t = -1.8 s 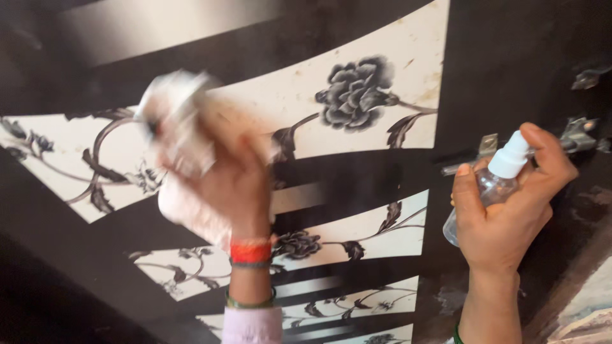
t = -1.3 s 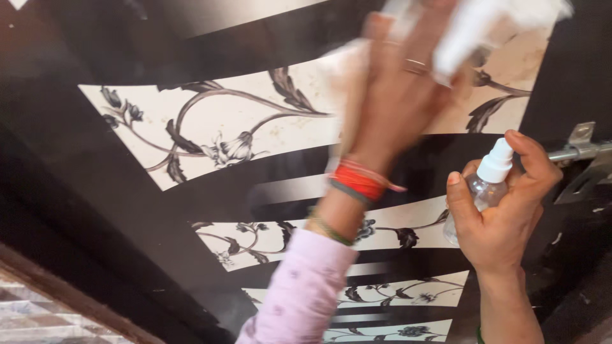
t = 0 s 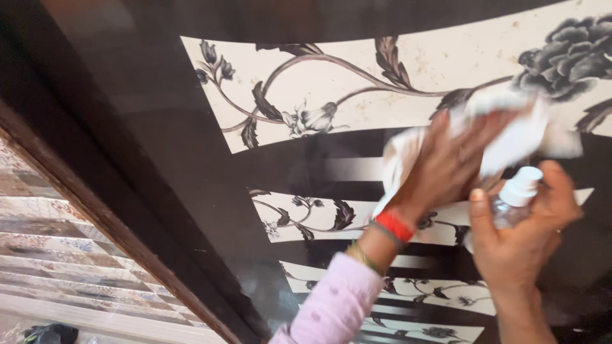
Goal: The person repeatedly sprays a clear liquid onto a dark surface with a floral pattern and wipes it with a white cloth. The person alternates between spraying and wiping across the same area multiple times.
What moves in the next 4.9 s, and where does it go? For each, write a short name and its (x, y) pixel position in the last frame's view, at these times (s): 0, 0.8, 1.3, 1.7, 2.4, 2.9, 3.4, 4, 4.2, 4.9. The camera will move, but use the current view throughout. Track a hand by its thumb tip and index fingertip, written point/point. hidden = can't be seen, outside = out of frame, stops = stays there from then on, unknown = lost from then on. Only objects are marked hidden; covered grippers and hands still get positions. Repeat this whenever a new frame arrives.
white cloth: (483, 143) (420, 93) (362, 189) (231, 171) (210, 185) (165, 103) (247, 137) (199, 170) (142, 120) (149, 146)
small clear spray bottle: (509, 207) (453, 205) (389, 216) (355, 223) (300, 209) (299, 224) (273, 217) (277, 237) (276, 239) (270, 249)
left hand: (485, 163)/(501, 118) (437, 119)/(427, 75) (391, 205)/(393, 182) (257, 155)/(226, 142) (233, 166)/(206, 155) (206, 94)/(173, 71) (269, 146)/(255, 126) (237, 163)/(207, 146) (172, 103)/(132, 88) (177, 133)/(159, 119)
right hand: (479, 193)/(544, 177) (425, 202)/(467, 167) (371, 217)/(397, 179) (337, 222)/(357, 187) (291, 213)/(295, 175) (290, 228)/(291, 193) (266, 219)/(261, 183) (272, 241)/(266, 208) (271, 243)/(267, 210) (266, 255)/(260, 219)

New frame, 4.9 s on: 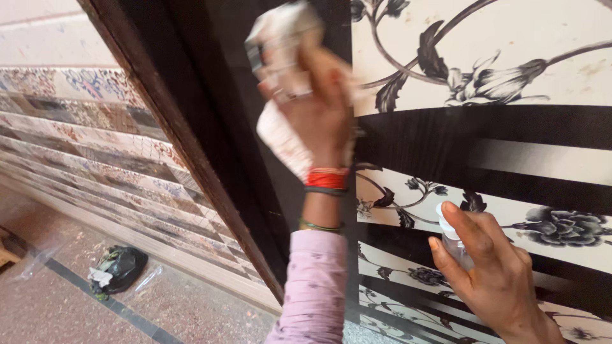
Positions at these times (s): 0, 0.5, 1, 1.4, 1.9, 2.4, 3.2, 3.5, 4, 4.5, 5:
white cloth: (292, 86) (406, 166) (361, 183) (568, 115) (507, 201) (395, 206) (492, 166) (488, 164) (515, 147) (543, 96) (563, 138)
small clear spray bottle: (453, 243) (512, 253) (574, 260) outside (599, 259) (607, 257) (603, 275) (571, 230) (554, 218) (591, 156) (489, 158)
left hand: (329, 74)/(309, 54) (425, 151)/(394, 132) (386, 169)/(364, 159) (573, 155)/(569, 86) (541, 224)/(522, 181) (420, 190)/(398, 176) (541, 179)/(534, 141) (511, 190)/(519, 157) (529, 176)/(548, 153) (573, 181)/(572, 119) (535, 161)/(494, 141)
right hand: (432, 247)/(452, 203) (486, 254)/(517, 214) (538, 256)/(588, 217) (589, 248)/outside (562, 252)/outside (572, 250)/outside (578, 263)/(600, 232) (569, 220)/(574, 194) (558, 207)/(560, 181) (578, 154)/(593, 119) (552, 162)/(585, 131)

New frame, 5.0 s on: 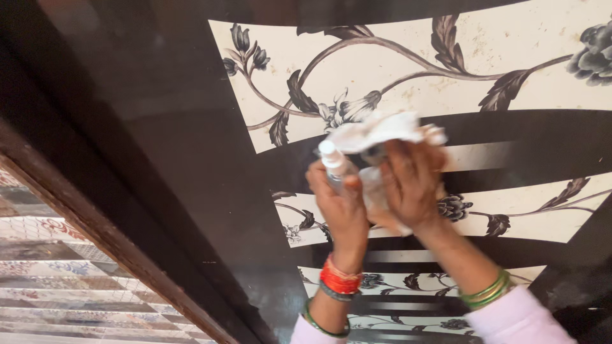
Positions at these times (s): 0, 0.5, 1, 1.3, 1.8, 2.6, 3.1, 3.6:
white cloth: (384, 148) (450, 114) (483, 167) (464, 76) (481, 181) (548, 139) (462, 215) (457, 202)
small clear spray bottle: (338, 174) (332, 164) (341, 168) (337, 177) (320, 166) (387, 178) (398, 180) (447, 194)
left hand: (359, 171)/(342, 160) (351, 154)/(338, 143) (351, 168)/(341, 143) (363, 181)/(322, 127) (340, 162)/(314, 127) (403, 171)/(393, 140) (416, 176)/(397, 144) (459, 189)/(456, 163)
right hand: (384, 166)/(394, 141) (389, 145)/(398, 117) (420, 186)/(432, 151) (393, 95)/(436, 47) (463, 181)/(456, 165) (566, 132)/(560, 124) (439, 245)/(426, 226) (423, 200)/(431, 169)

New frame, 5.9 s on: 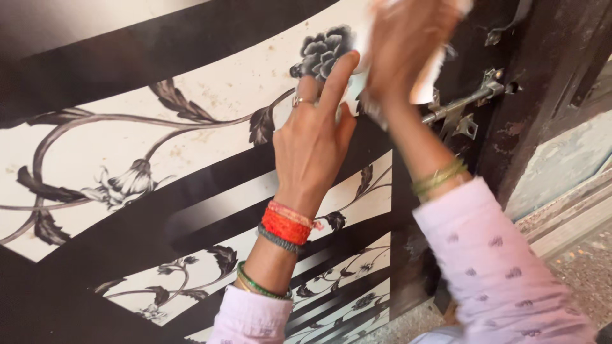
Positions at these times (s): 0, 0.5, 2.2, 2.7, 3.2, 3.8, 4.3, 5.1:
white cloth: (416, 53) (382, 37) hidden (398, 184) (400, 179) (360, 185) (300, 271) (301, 248)
small clear spray bottle: hidden hidden (246, 181) (293, 234) (265, 257) (267, 251) (261, 245) (224, 252)
left hand: (344, 107)/(353, 50) (359, 90)/(366, 35) (253, 175)/(236, 142) (305, 247)/(310, 217) (275, 249)/(262, 225) (275, 242)/(264, 220) (275, 247)/(265, 221) (240, 252)/(214, 221)
right hand: (387, 5)/(399, 0) (367, 63)/(385, 19) unknown

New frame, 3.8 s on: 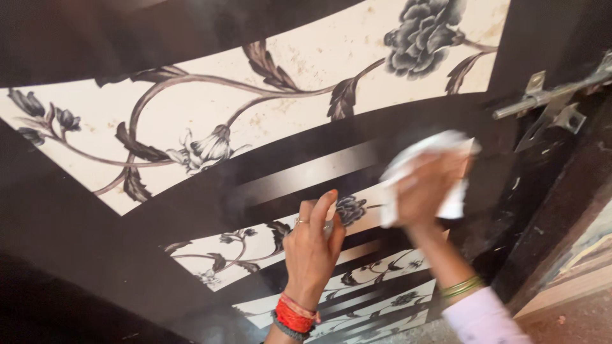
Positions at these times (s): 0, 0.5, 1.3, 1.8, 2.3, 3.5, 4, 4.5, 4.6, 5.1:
white cloth: (428, 174) (348, 251) (349, 230) (349, 211) (433, 184) (288, 251) (325, 129) (346, 133) (367, 129) (280, 190)
small clear spray bottle: (329, 222) (322, 215) (288, 214) (258, 214) (257, 217) (181, 258) (159, 261) (136, 263) (142, 257) (177, 246)
left hand: (337, 215)/(332, 189) (335, 220)/(332, 191) (303, 217)/(284, 182) (271, 213)/(253, 179) (264, 216)/(254, 184) (195, 248)/(152, 216) (176, 249)/(125, 222) (158, 249)/(99, 229) (162, 244)/(107, 222) (192, 239)/(143, 208)
right hand: (394, 185)/(413, 167) (310, 248)/(330, 214) (324, 232)/(322, 210) (321, 230)/(334, 207) (408, 177)/(433, 151) (260, 266)/(240, 271) (289, 120)/(307, 96) (313, 150)/(328, 117) (343, 90)/(377, 57) (257, 210)/(254, 198)

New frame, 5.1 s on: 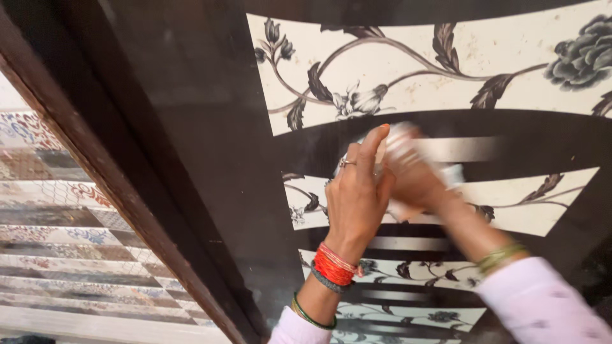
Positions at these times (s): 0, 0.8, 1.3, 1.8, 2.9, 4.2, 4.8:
white cloth: (411, 162) (374, 196) (363, 65) (517, 63) (318, 182) (259, 225) (285, 109)
small clear spray bottle: (379, 164) (345, 151) (318, 144) (308, 149) (252, 146) (158, 199) (182, 184)
left hand: (382, 165)/(377, 124) (349, 148)/(342, 109) (328, 143)/(315, 105) (320, 144)/(305, 110) (268, 143)/(240, 109) (169, 191)/(148, 159) (194, 184)/(176, 151)
right hand: (384, 174)/(383, 163) (343, 200)/(344, 175) (352, 91)/(346, 57) (468, 71)/(505, 38) (297, 188)/(282, 174) (255, 235)/(231, 231) (253, 131)/(252, 93)

